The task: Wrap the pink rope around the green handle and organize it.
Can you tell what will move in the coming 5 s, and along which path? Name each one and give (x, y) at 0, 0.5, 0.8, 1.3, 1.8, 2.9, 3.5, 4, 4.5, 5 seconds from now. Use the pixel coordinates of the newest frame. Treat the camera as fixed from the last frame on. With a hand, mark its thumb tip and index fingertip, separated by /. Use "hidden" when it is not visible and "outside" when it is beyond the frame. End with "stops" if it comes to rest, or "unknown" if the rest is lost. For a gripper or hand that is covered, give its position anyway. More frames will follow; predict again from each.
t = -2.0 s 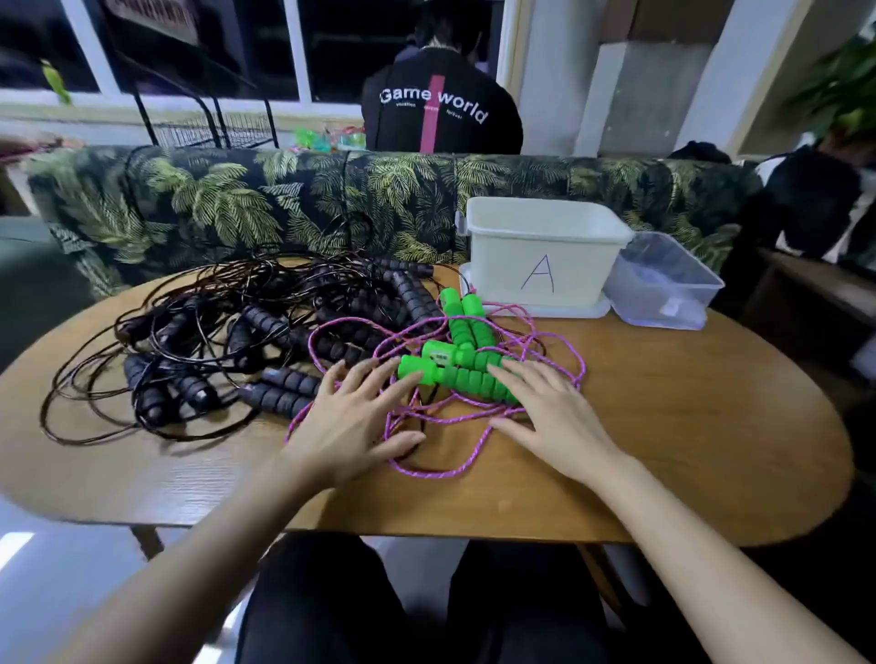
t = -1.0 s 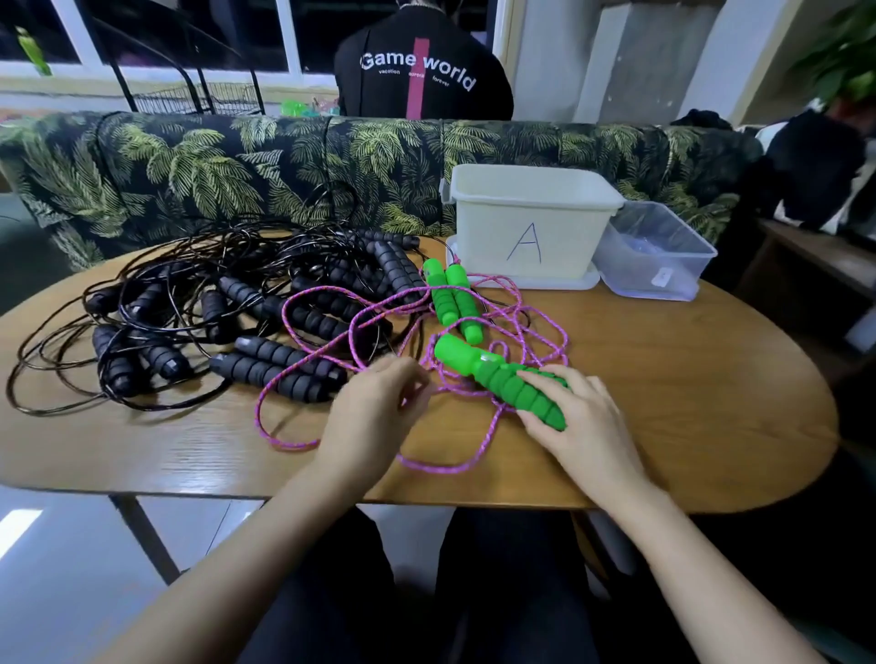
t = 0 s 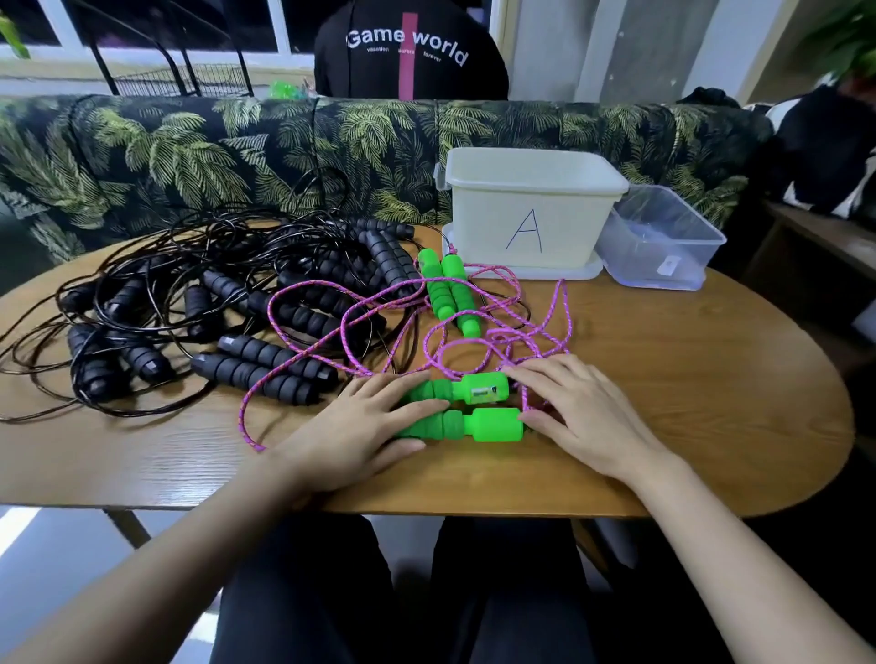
pink jump rope with green handles: (457, 408) (468, 424) (465, 417) (462, 386) (462, 371) (468, 375) (514, 388) (471, 319) (492, 339) (459, 294)
left hand: (425, 439)/(443, 400) (434, 454)/(447, 416) (438, 445)/(452, 409) (444, 410)/(452, 380) (450, 399)/(446, 380) (452, 406)/(451, 377) (489, 413)/(487, 382) (450, 363)/(440, 296) (469, 381)/(466, 292) (468, 339)/(443, 265)
right hand: (517, 408)/(505, 368) (573, 409)/(574, 404) (566, 412)/(542, 381) (571, 373)/(595, 372) (484, 424)/(503, 444) (582, 418)/(592, 435) (513, 287)/(538, 307) (477, 380)/(473, 413) (481, 384)/(470, 372) (502, 384)/(498, 399)

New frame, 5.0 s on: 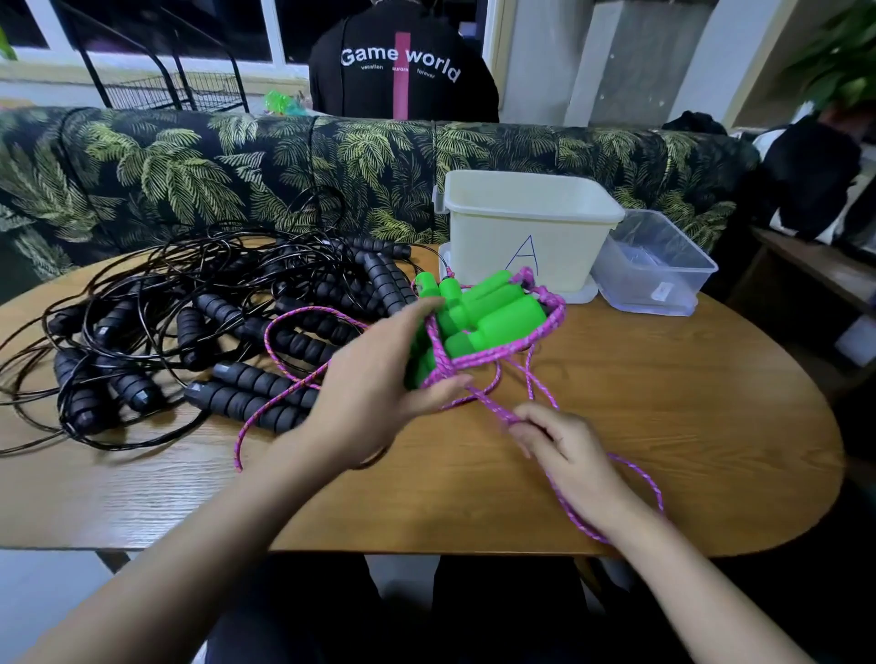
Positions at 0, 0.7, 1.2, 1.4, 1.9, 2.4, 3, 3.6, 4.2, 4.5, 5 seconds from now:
pink jump rope with green handles: (463, 333) (457, 370) (436, 339) (460, 344) (403, 311) (461, 402) (448, 341) (449, 375) (463, 315) (473, 319) (470, 290)
left hand: (474, 381)/(447, 302) (460, 404)/(422, 331) (452, 386)/(398, 305) (480, 398)/(431, 306) (411, 350)/(381, 281) (458, 433)/(446, 356) (459, 373)/(422, 333) (468, 391)/(435, 395) (466, 362)/(459, 347) (491, 408)/(456, 354) (435, 302)/(448, 297)
right hand: (504, 420)/(500, 437) (475, 355)/(482, 369) (487, 444)/(482, 429) (462, 456)/(450, 425) (560, 398)/(577, 435) (502, 269)/(516, 284) (472, 403)/(468, 407) (467, 408)/(462, 303) (447, 330)/(466, 297) (462, 339)/(476, 309) (481, 304)/(469, 300)

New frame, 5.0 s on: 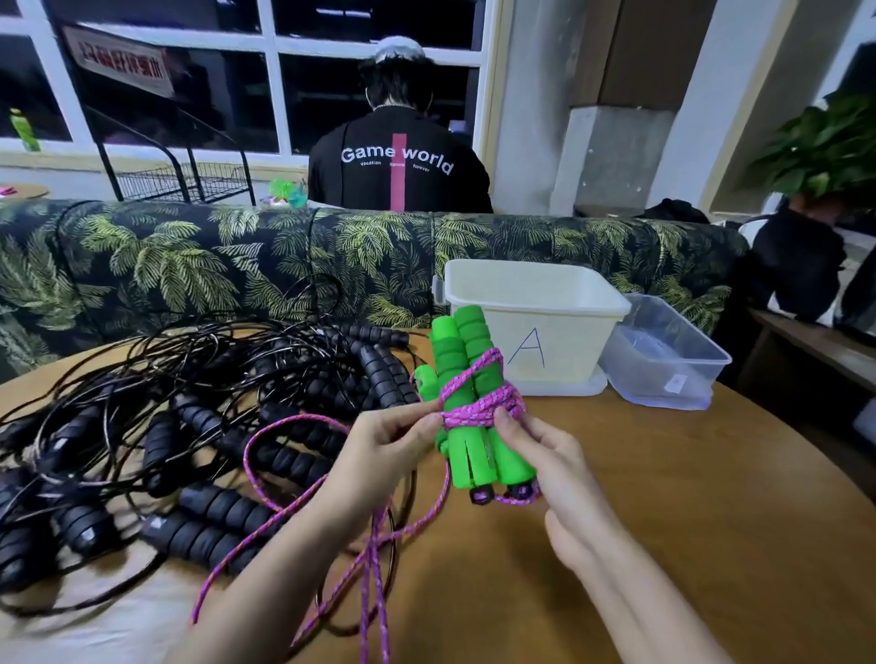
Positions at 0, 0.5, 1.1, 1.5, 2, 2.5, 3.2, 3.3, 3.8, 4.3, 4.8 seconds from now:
pink jump rope with green handles: (479, 404) (464, 394) (461, 414) (443, 420) (451, 421) (460, 415) (446, 415) (444, 419) (442, 420) (447, 420) (449, 426)
left hand: (441, 419)/(454, 408) (452, 406)/(449, 397) (444, 410)/(426, 389) (439, 412)/(427, 382) (438, 417)/(423, 388) (453, 430)/(433, 384) (447, 420)/(419, 363) (451, 424)/(421, 369) (454, 430)/(420, 371) stops
right hand: (493, 422)/(478, 413) (487, 404)/(496, 356) (447, 444)/(477, 382) (451, 436)/(465, 382) (480, 424)/(475, 384) (436, 454)/(478, 383) (440, 447)/(462, 381) (440, 446)/(458, 383) (460, 436)/(465, 381) (467, 430)/(468, 380) (430, 452)/(475, 381)

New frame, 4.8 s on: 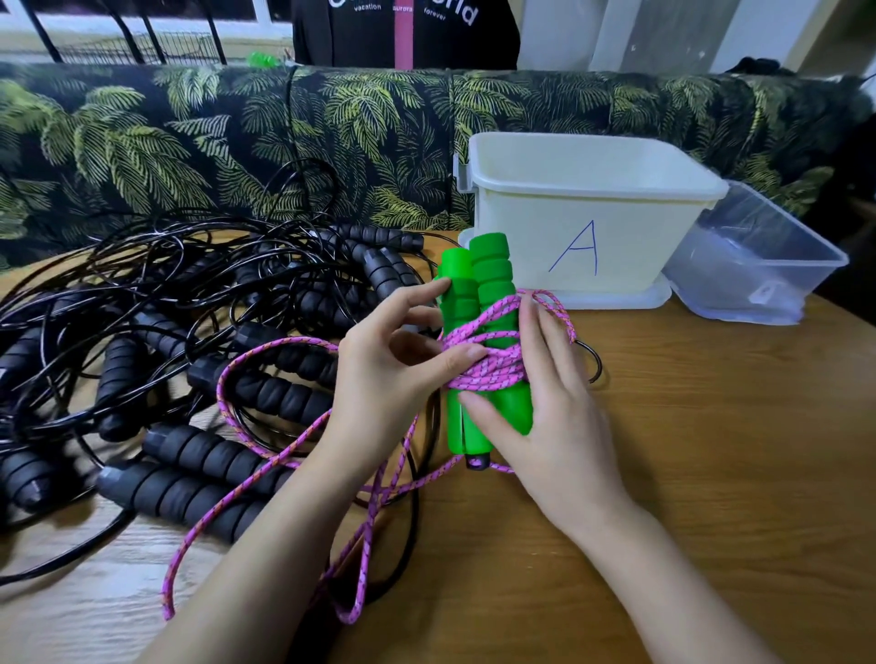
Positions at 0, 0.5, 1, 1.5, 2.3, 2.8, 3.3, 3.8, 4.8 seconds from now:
pink jump rope with green handles: (487, 353) (519, 348) (497, 353) (484, 355) (489, 356) (493, 355) (492, 352) (473, 357) (600, 583)
left hand: (483, 352)/(449, 284) (497, 366)/(474, 283) (482, 348)/(443, 267) (481, 343)/(446, 261) (494, 353)/(445, 276) (469, 337)/(450, 301) (454, 329)/(465, 306) (442, 304)/(479, 294) (669, 582)/(587, 440)
right hand: (463, 389)/(523, 290) (474, 392)/(552, 286) (472, 388)/(508, 292) (490, 367)/(518, 291) (452, 407)/(506, 297) (473, 392)/(508, 297) (478, 387)/(477, 308) (475, 378)/(490, 298) (594, 536)/(600, 518)

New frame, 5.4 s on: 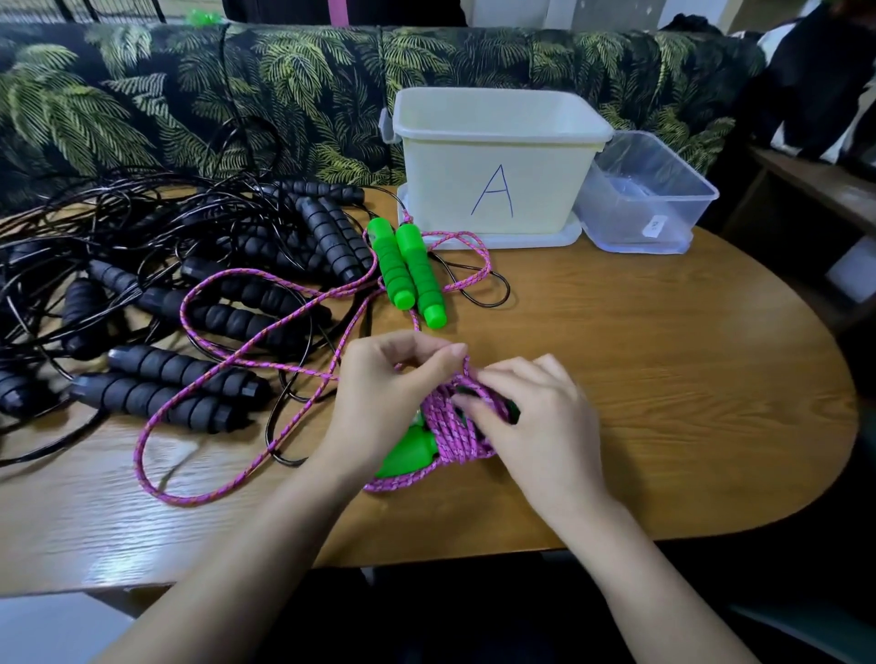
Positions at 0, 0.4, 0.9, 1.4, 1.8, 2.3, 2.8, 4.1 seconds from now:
pink jump rope with green handles: (449, 427) (457, 419) (449, 418) (452, 416) (456, 415) (437, 415) (429, 424) (694, 264)
pink jump rope with green handles: (407, 271) (407, 271) (407, 271) (407, 271) (407, 271) (407, 271) (407, 271) (412, 248)
left hand: (464, 350)/(461, 359) (492, 436)/(474, 409) (476, 436)/(473, 405) (475, 428)/(471, 400) (469, 415)/(471, 402) (402, 409)/(400, 382) (398, 472)/(395, 373) (445, 295)/(427, 281)
right hand: (457, 387)/(466, 378) (514, 377)/(511, 375) (517, 402)/(513, 387) (486, 400)/(476, 394) (477, 451)/(475, 386) (483, 432)/(475, 368) (494, 436)/(496, 364) (587, 286)/(611, 245)

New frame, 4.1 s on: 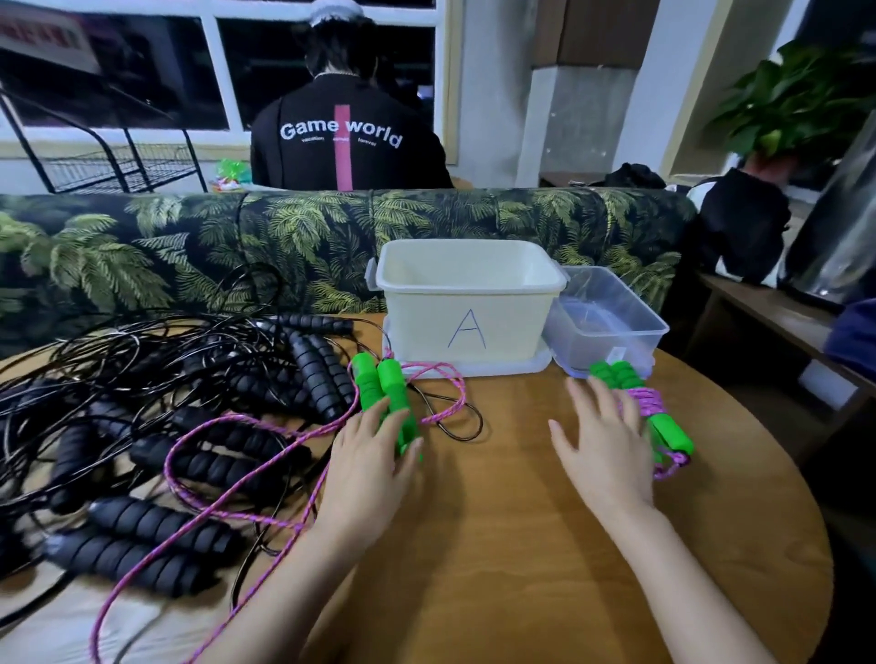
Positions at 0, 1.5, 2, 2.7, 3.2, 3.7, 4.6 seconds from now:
pink jump rope with green handles: (643, 409) (629, 425) stops
pink jump rope with green handles: (385, 398) (362, 655) (348, 660) (405, 544) (404, 539) (379, 535) (394, 533)
left hand: (417, 437)/(403, 419) (343, 663)/(367, 595) outside/(353, 612) (388, 569)/(391, 531) (386, 570)/(387, 534) (384, 551)/(374, 519) (393, 562)/(379, 528)
right hand: (552, 424)/(571, 383) (461, 646)/(453, 567) (451, 589)/(437, 564) (549, 529)/(547, 491) (528, 508)/(551, 513) (380, 640)/(411, 646) (507, 563)/(529, 568)

